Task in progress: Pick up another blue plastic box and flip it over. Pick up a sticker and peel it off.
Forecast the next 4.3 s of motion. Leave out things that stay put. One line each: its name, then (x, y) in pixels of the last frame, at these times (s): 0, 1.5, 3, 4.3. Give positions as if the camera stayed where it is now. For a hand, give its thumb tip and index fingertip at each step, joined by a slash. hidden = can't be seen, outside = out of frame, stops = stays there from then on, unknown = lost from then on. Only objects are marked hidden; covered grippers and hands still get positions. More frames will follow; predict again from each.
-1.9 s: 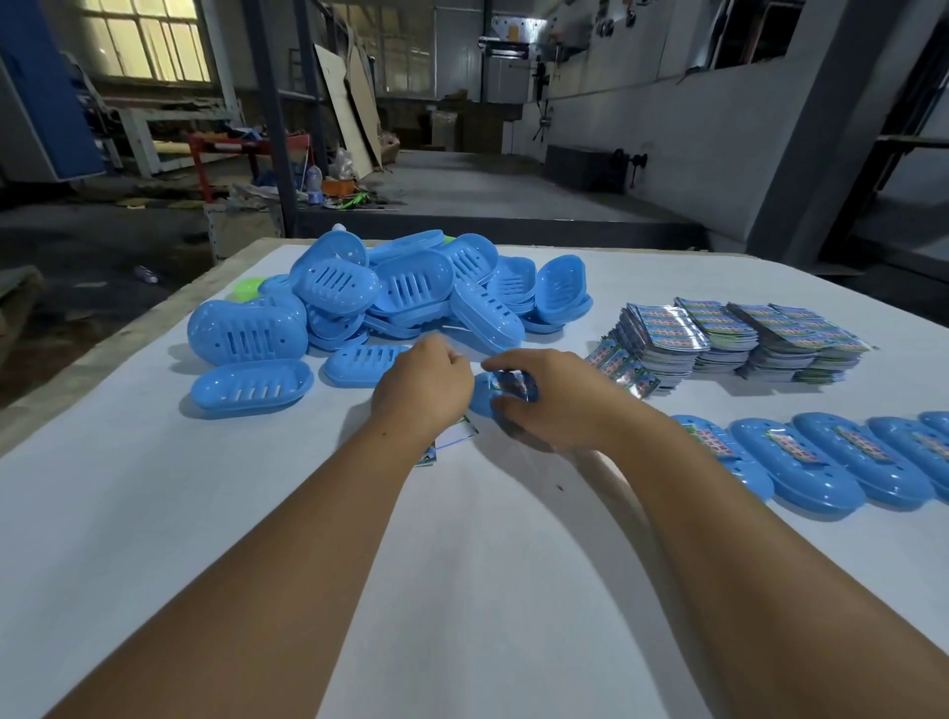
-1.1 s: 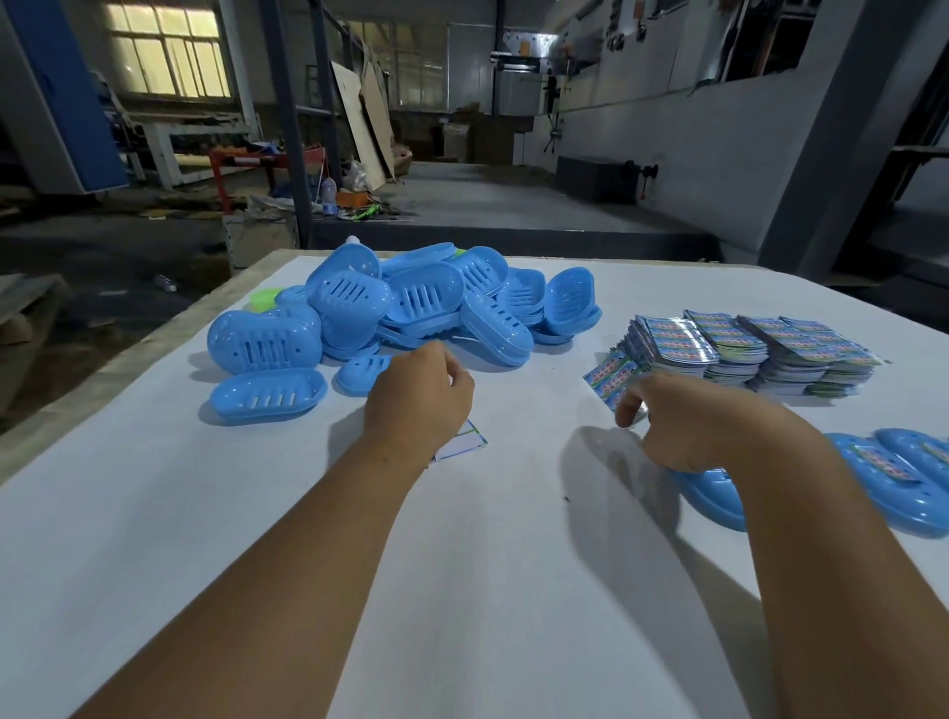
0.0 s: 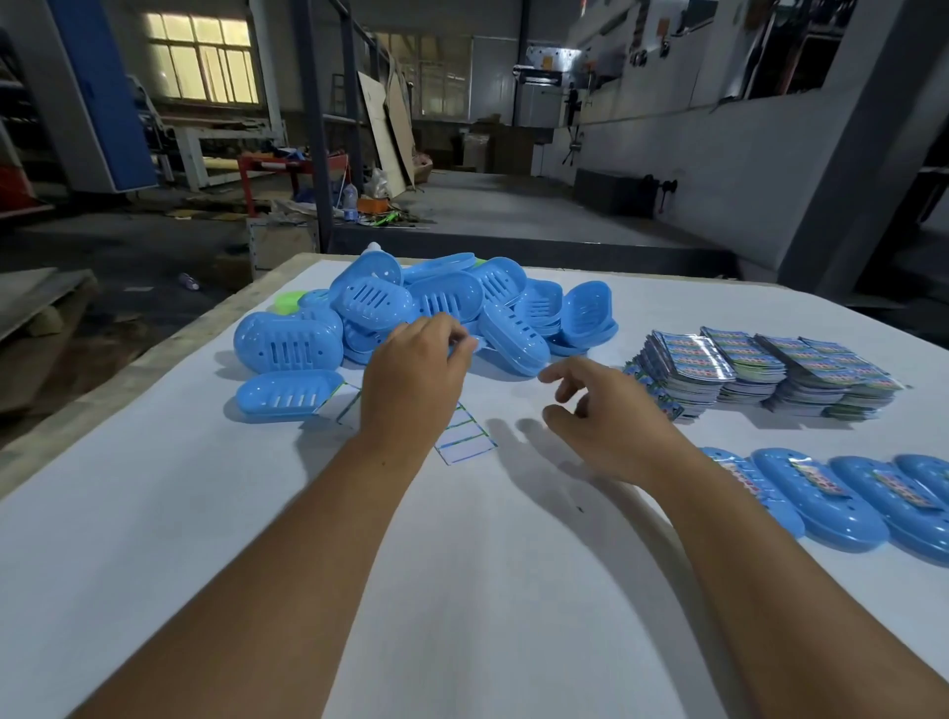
blue plastic soap box: (427, 341) (529, 425) (538, 428) (538, 428)
nearly empty white sticker sheet: (461, 434) (461, 434) (495, 379) (515, 361)
small colorful sticker: hidden hidden (520, 414) (522, 394)
left hand: (467, 335)/(455, 342) (407, 422)/(418, 396) (475, 311)/(470, 353) (511, 386)/(515, 401)
right hand: (547, 406)/(539, 375) (535, 447)/(534, 410) (521, 413)/(514, 404) (524, 390)/(544, 373)

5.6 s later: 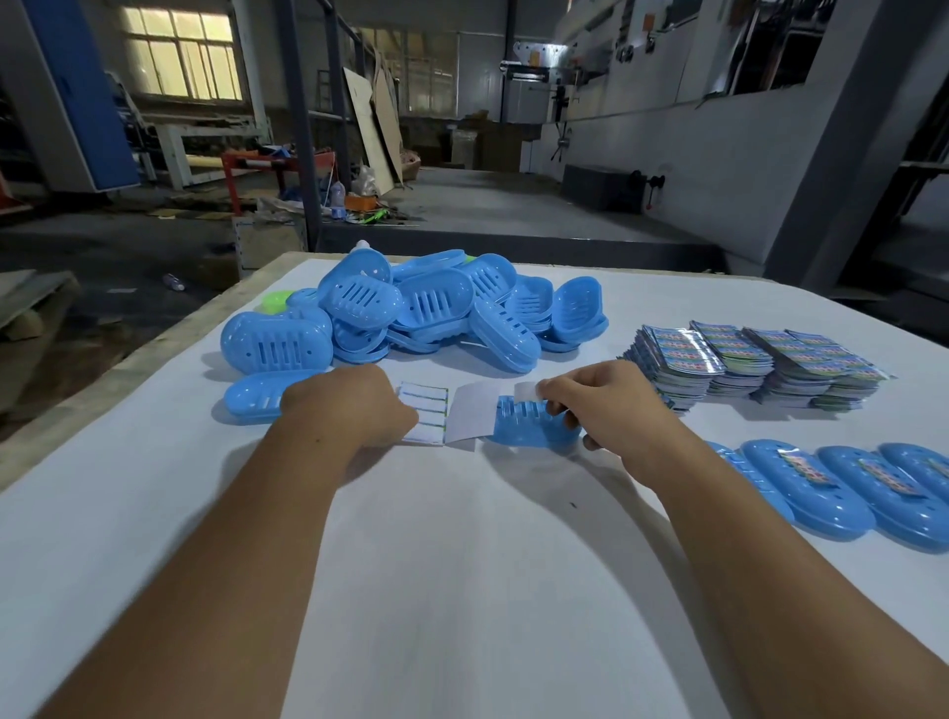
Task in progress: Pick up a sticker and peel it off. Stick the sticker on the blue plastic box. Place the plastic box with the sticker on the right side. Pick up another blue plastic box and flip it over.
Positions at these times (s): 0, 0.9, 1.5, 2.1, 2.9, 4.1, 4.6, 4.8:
blue plastic soap box: (531, 422) (531, 422) (531, 422) (537, 424) (534, 425) (727, 470) stops
blue plastic soap box: (273, 396) (273, 396) (273, 396) (273, 396) (273, 396) (273, 396) (269, 394) (355, 300)
nearly empty white sticker sheet: (421, 414) hidden hidden (396, 414) stops
small colorful sticker: (529, 391) (518, 380) (534, 370) (531, 400) (529, 409) hidden hidden hidden
left hand: (401, 405)/(374, 405) (514, 370)/(518, 381) (512, 357)/(518, 374) (507, 393)/(500, 410) (512, 395)/(495, 388) (443, 382)/(437, 381) (335, 387)/(337, 354) (368, 314)/(379, 292)
right hand: (540, 384)/(546, 412) (514, 370)/(518, 390) (551, 360)/(551, 380) (539, 394)/(570, 423) (540, 401)/(565, 408) (659, 445)/(623, 433) (569, 437)/(560, 436) (546, 420)/(537, 407)

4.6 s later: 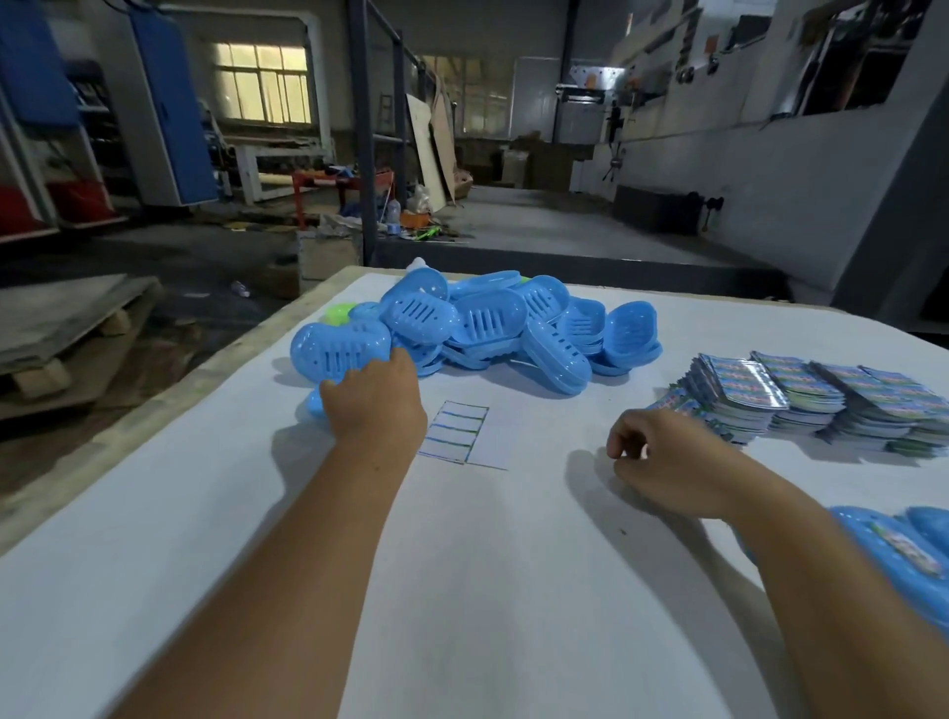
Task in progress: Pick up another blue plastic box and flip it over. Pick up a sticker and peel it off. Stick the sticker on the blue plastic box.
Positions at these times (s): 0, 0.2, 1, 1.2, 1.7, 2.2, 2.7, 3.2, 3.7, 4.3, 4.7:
blue plastic soap box: (338, 400) (426, 318) (574, 430) (574, 443) (582, 444) (588, 443) (575, 443) stops
colorful sticker sheet: (678, 405) (678, 405) (678, 405) (678, 405) (683, 418) (652, 387) (593, 429) (597, 438) (598, 452) (534, 440) (470, 448)
small colorful sticker: hidden hidden hidden hidden hidden (641, 360) (591, 389) (590, 397) (583, 406) stops
small colorful sticker: hidden hidden hidden hidden hidden (650, 379) (591, 415) (592, 423) (596, 437) (536, 423) (477, 436)
left hand: (394, 397)/(397, 366) (432, 330)/(443, 310) (563, 442)/(551, 381) (559, 457)/(553, 413) (566, 460)/(555, 416) (575, 419)/(567, 407) (573, 413)/(570, 426) (558, 396)/(558, 421) (574, 401)/(575, 417) (510, 387)/(501, 421) (449, 397)/(438, 398)
right hand: (621, 463)/(612, 461) (598, 443)/(589, 429) (572, 447)/(574, 405) (572, 463)/(577, 427) (714, 395)/(730, 375) (668, 393)/(685, 372) (595, 395)/(597, 374) (591, 398)/(603, 378) (583, 395)/(579, 412) (611, 405)/(616, 430) (604, 407)/(611, 431)

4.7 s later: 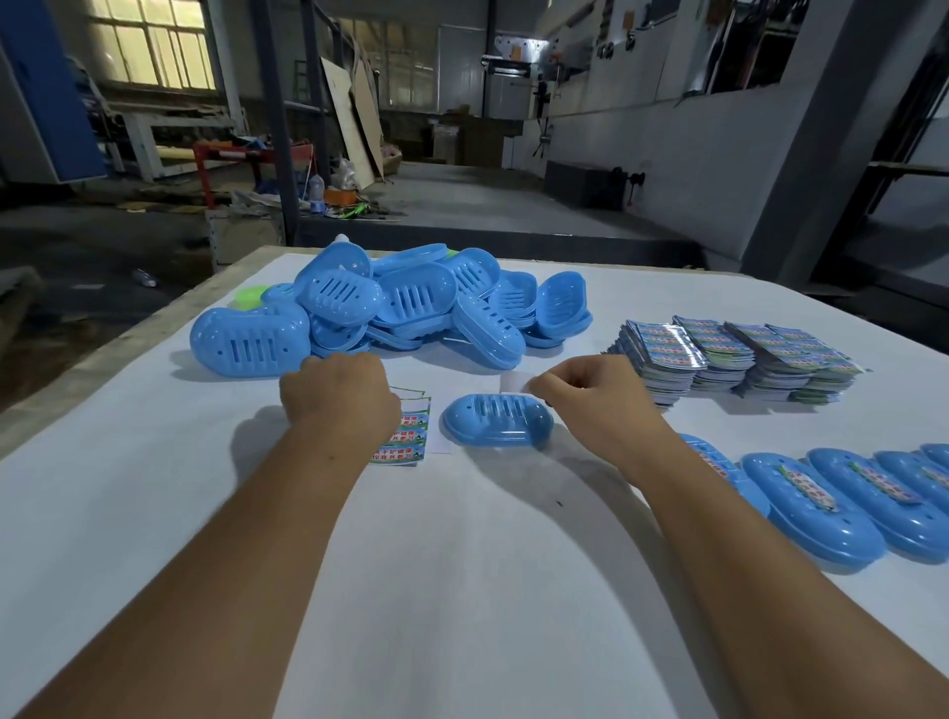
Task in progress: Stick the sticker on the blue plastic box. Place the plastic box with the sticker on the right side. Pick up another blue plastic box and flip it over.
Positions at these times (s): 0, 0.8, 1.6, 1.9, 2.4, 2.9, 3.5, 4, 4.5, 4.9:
blue plastic soap box: (497, 420) (497, 420) (497, 420) (498, 420) (501, 421) (617, 489) (736, 490) (747, 494) stops
small colorful sticker: (517, 383) (522, 366) (503, 388) (500, 406) (502, 407) hidden hidden (745, 478) stops
left hand: (375, 381)/(363, 383) (512, 375)/(517, 386) (485, 373)/(474, 399) (477, 393)/(464, 417) (497, 385)/(460, 391) (456, 359)/(442, 369) (458, 365)/(447, 371) (423, 361)/(417, 367) (322, 363)/(279, 306) (283, 366)/(274, 317)
right hand: (536, 379)/(544, 403) (520, 371)/(523, 391) (522, 380)/(545, 409) (508, 395)/(527, 420) (498, 398)/(516, 367) (569, 463)/(617, 460) (702, 471)/(681, 427) (505, 374)/(502, 352) (504, 384)/(499, 363) (509, 385)/(504, 364)

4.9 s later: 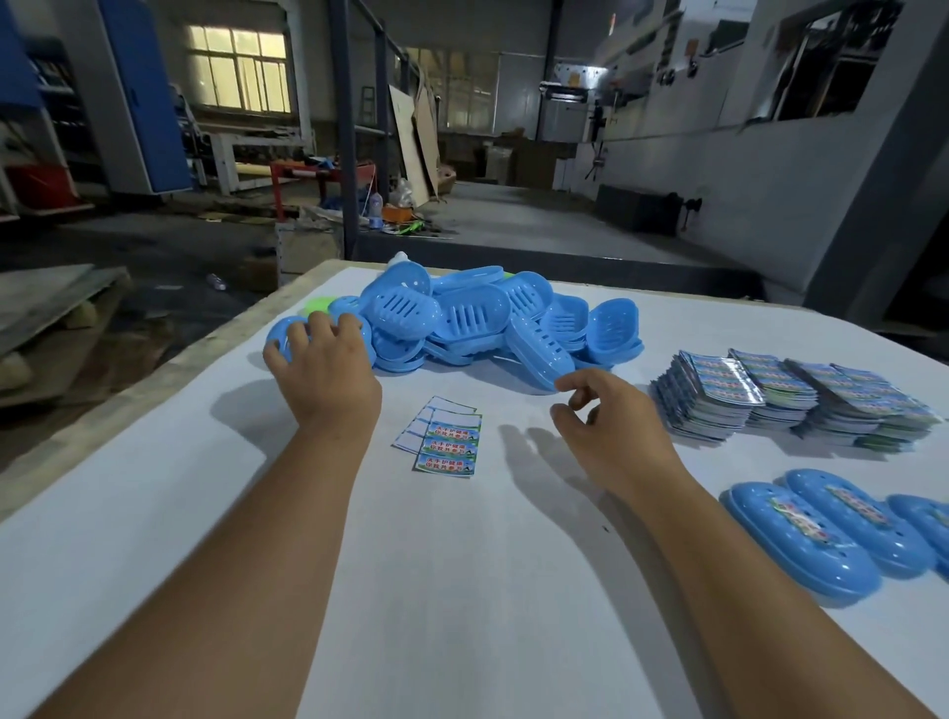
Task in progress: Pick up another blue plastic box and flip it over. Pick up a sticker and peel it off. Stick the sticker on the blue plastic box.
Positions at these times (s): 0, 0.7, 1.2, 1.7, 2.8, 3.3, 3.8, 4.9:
blue plastic soap box: (316, 341) (523, 366) (555, 429) (559, 438) stops
colorful sticker sheet: (448, 443) (448, 443) (464, 445) (491, 400) (560, 414) (558, 422) (530, 408) hidden
small colorful sticker: (451, 431) hidden hidden (489, 387) (548, 398) (541, 404) (557, 394) (554, 401)
left hand: (347, 373)/(343, 328) (493, 351)/(482, 348) (474, 428)/(434, 401) (482, 392)/(482, 394) (521, 390)/(533, 401) (529, 398)/(540, 404) (488, 391)/(488, 414) (553, 398)/(548, 412)
right hand: (558, 406)/(555, 386) (512, 406)/(544, 347) (548, 449)/(558, 399) (545, 402)/(550, 381) (547, 384)/(561, 405) (538, 393)/(533, 414) (584, 395)/(588, 421) (567, 399)/(579, 422)

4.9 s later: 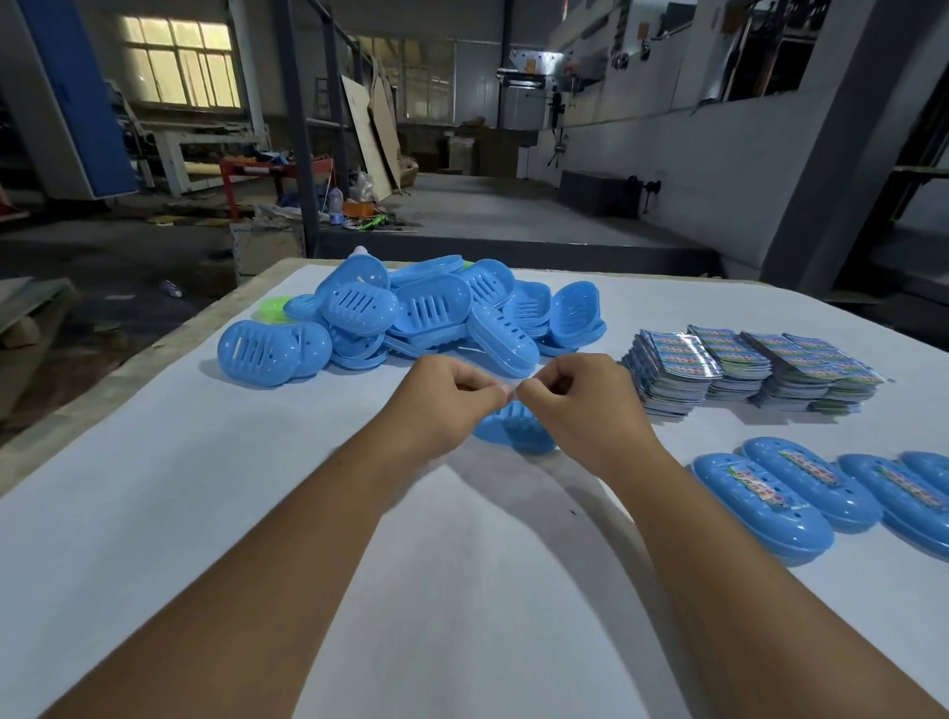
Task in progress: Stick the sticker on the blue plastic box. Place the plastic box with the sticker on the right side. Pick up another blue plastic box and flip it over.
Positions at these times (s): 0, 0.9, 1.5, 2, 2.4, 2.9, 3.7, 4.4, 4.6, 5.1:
blue plastic soap box: (516, 427) (516, 427) (519, 427) (516, 425) (519, 423) (680, 497) (735, 489) stops
blue plastic soap box: (258, 353) (258, 353) (258, 353) (258, 353) (258, 353) (258, 353) (258, 353) (250, 345) (233, 337) (299, 287)
small colorful sticker: (513, 388) (514, 385) (515, 406) (515, 411) (525, 415) (603, 437) (734, 473) stops
left hand: (514, 385)/(510, 400) (503, 382)/(497, 396) (495, 398)/(483, 422) (508, 394)/(478, 398) (469, 363)/(464, 390) (472, 369)/(460, 390) (426, 358)/(419, 370) (298, 383)/(270, 331) (254, 360)/(216, 320) (286, 309)/(273, 288)
right hand: (528, 385)/(541, 408) (531, 372)/(535, 396) (529, 398)/(549, 424) (519, 400)/(554, 396) (508, 432)/(491, 395) (635, 473)/(659, 455) (507, 387)/(493, 366) (501, 403)/(493, 374) (499, 406)/(491, 380) (497, 389)/(497, 369)

